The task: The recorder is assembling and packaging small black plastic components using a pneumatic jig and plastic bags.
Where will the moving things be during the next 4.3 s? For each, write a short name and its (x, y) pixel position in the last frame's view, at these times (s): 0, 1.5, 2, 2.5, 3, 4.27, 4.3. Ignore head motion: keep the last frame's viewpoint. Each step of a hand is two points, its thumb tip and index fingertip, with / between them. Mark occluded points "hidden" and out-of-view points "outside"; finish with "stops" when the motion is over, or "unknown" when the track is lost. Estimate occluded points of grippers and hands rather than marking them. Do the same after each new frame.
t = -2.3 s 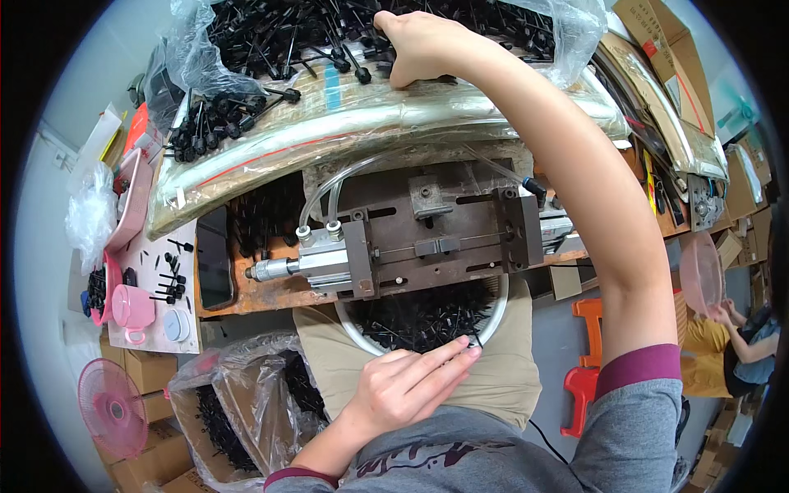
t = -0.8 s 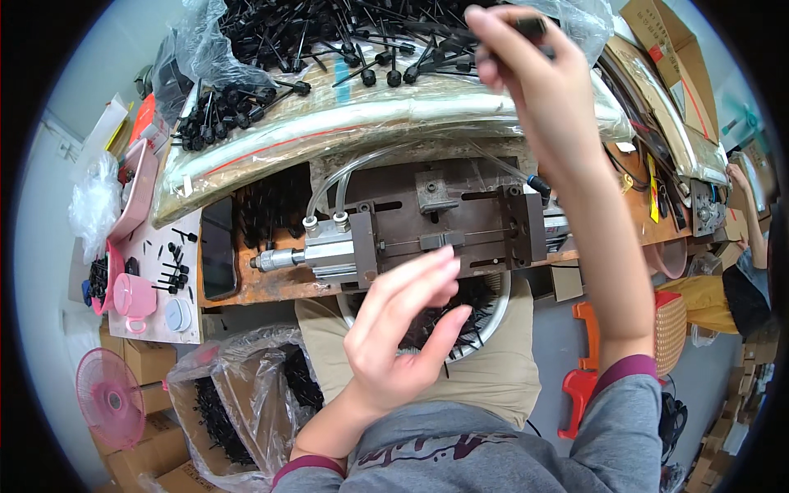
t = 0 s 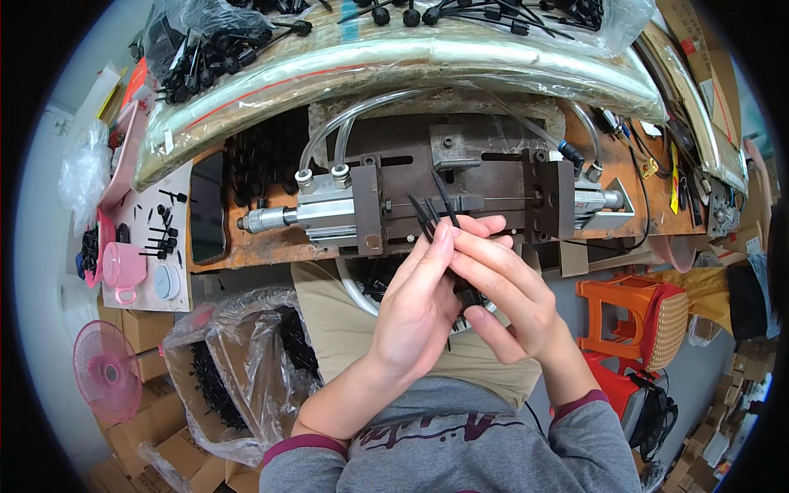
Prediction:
bunch of black plastic stems: (444, 234) (363, 268) (394, 264) (384, 269) (412, 261) hidden hidden
black plastic stem with knob: hidden (456, 189) (456, 214) hidden hidden hidden hidden
black plastic stem with knob: hidden hidden (443, 252) (457, 189) (456, 204) hidden hidden
left hand: (428, 221)/(487, 219) (383, 272)/(414, 247) (413, 265)/(440, 230) (290, 255)/(424, 230) (334, 247)/(453, 231) (461, 270)/(463, 245) (462, 268)/(463, 244)
right hand: (466, 313)/(455, 256) (476, 272)/(469, 251) (459, 318)/(455, 294) (472, 269)/(469, 249) (455, 350)/(431, 319) (502, 287)/(516, 261) (501, 289)/(516, 263)

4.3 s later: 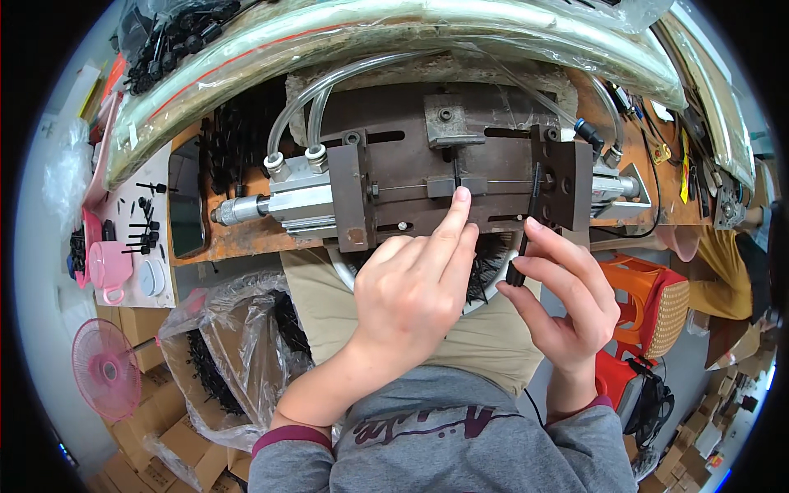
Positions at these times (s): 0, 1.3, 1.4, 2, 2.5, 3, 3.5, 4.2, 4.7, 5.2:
black plastic stem with knob: (457, 171) (347, 287) (341, 293) (148, 276) (106, 291) (141, 231) hidden hidden hidden hidden
black plastic stem with knob: (528, 230) (477, 234) (426, 264) hidden hidden hidden hidden hidden hidden hidden
left hand: (462, 259)/(463, 233) (388, 326)/(383, 293) (375, 321)/(363, 280) (149, 265)/(145, 262) (104, 285)/(119, 270) (144, 234)/(134, 228) (156, 201)/(147, 196) (173, 164)/(162, 111) (321, 158)/(339, 102) (385, 246)/(406, 215)
right hand: (505, 284)/(523, 258) (491, 225)/(476, 222) (424, 269)/(420, 256) (344, 316)/(323, 286) (391, 322)/(376, 295) (402, 334)/(393, 290) (408, 339)/(401, 293) (473, 307)/(478, 288) (493, 307)/(497, 294) (495, 326)/(498, 315)

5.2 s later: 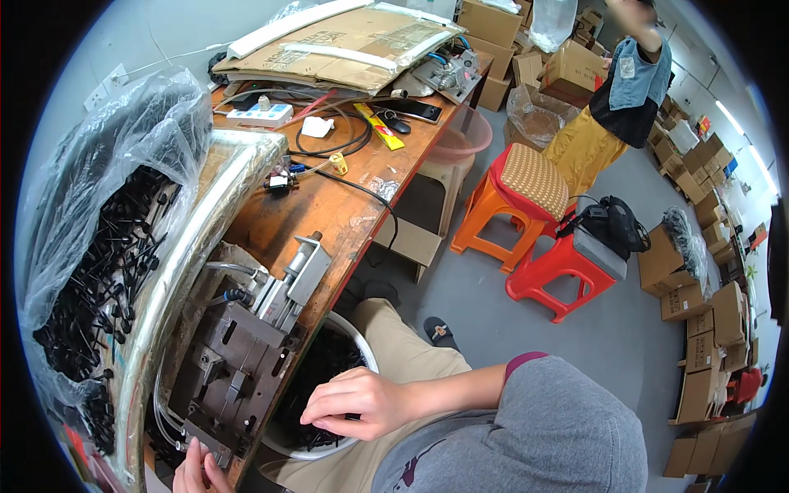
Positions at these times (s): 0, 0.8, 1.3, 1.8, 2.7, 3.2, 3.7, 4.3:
clear zip bag with white parts: (552, 22) (552, 22) (552, 22) (552, 22) (552, 22) (552, 22) (552, 22) (556, 157)
left hand: (202, 452)/(194, 439) (225, 461)/(221, 455) (237, 464)/(232, 460) (244, 463)/(241, 458) (248, 459)/(242, 454) (247, 458)/(242, 451) (250, 459)/(247, 454) (268, 443)/(265, 438)
right hand: (321, 423)/(308, 421) (328, 422)/(318, 421) (330, 416)/(322, 415) (332, 407)/(324, 407) (334, 397)/(326, 395) (339, 385)/(327, 382) (345, 369)/(334, 365) (571, 90)/(562, 64)

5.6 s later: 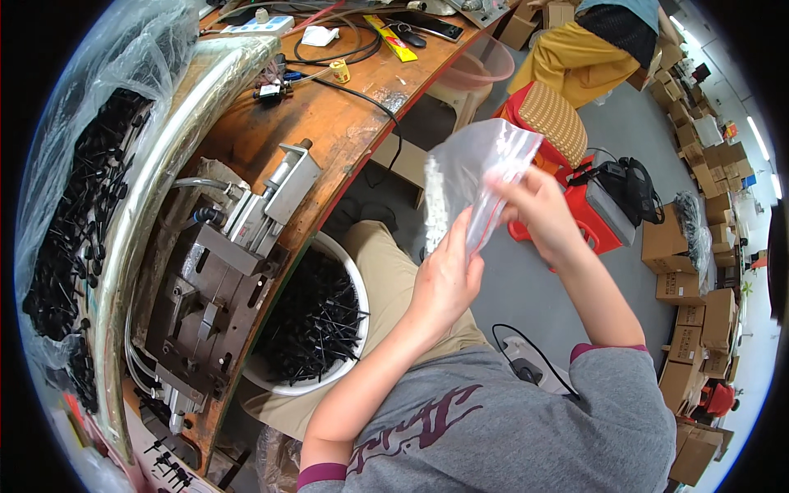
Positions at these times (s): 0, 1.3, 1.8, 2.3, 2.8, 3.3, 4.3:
clear zip bag with white parts: (475, 185) (449, 210) (458, 213) (483, 227) (487, 227) (491, 249) (476, 291)
crumpled clear plastic bag: hidden hidden hidden (585, 11) (585, 11) (573, 109) (538, 119)
left hand: (474, 258)/(464, 207) (452, 277)/(443, 274) (464, 273)/(454, 272) (427, 255)/(421, 259) (420, 257)/(414, 263) (418, 266)/(409, 274) (452, 257)/(440, 258)
right hand: (494, 180)/(485, 175) (460, 267)/(463, 268) (469, 252)/(469, 254) (535, 220)/(542, 227) (605, 125)/(653, 103) (571, 118)/(576, 108) (573, 146)/(535, 130)

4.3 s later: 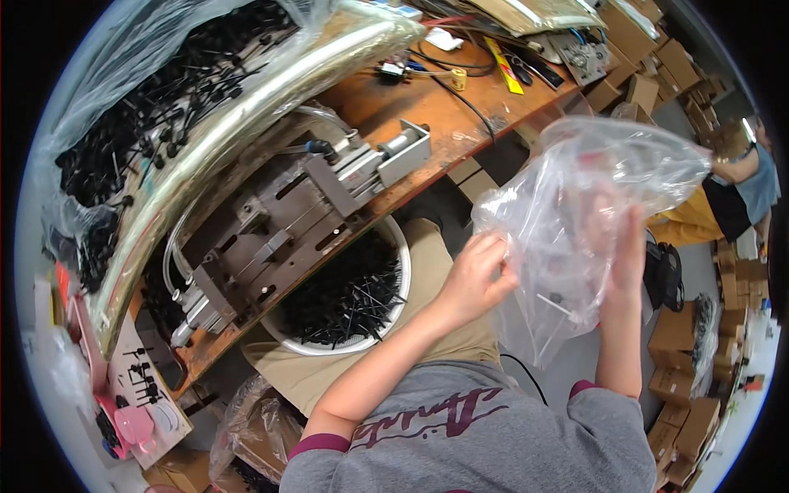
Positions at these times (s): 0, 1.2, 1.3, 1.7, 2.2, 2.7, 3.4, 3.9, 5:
clear zip bag with white parts: (542, 290) (506, 271) (505, 268) (496, 253) (502, 252) (498, 251) (500, 257) (492, 277) (518, 284)
crumpled clear plastic bag: (610, 179) outside outside outside outside (426, 9) stops
left hand: (513, 268)/(502, 266) (488, 304)/(484, 294) (488, 305)/(486, 293) (482, 291)/(481, 279) (486, 294)/(482, 285) (481, 295)/(476, 287) (472, 287)/(465, 281) (437, 289)/(434, 292) (458, 286)/(452, 293)
right hand: (631, 208)/(604, 187) outside outside outside (436, 15)/(432, 6) (459, 45)/(458, 28) (456, 65)/(454, 23) (532, 287)/(528, 280) (509, 303)/(500, 297)

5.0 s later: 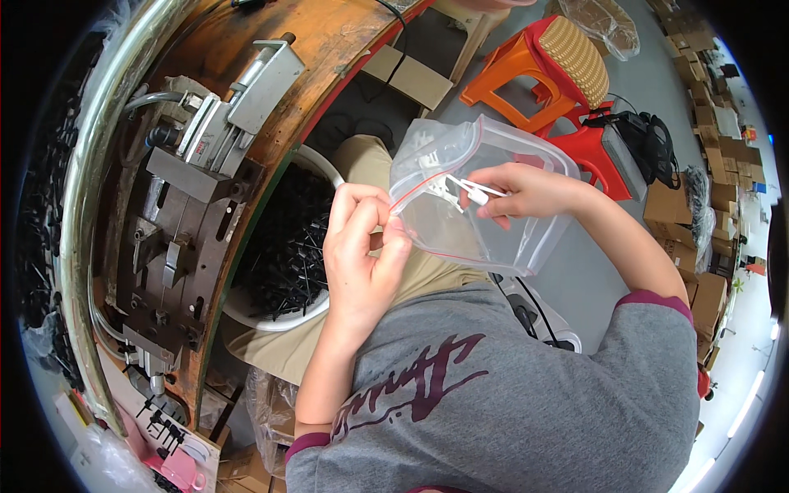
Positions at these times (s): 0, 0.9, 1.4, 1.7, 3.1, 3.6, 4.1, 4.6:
clear zip bag with white parts: (481, 197) (523, 220) outside hidden (315, 489) (312, 488) (313, 487) (305, 472)
left hand: (398, 220)/(393, 231) (444, 234)/(399, 219) unknown
right hand: (480, 215)/(467, 209) (562, 68)/(580, 87) unknown

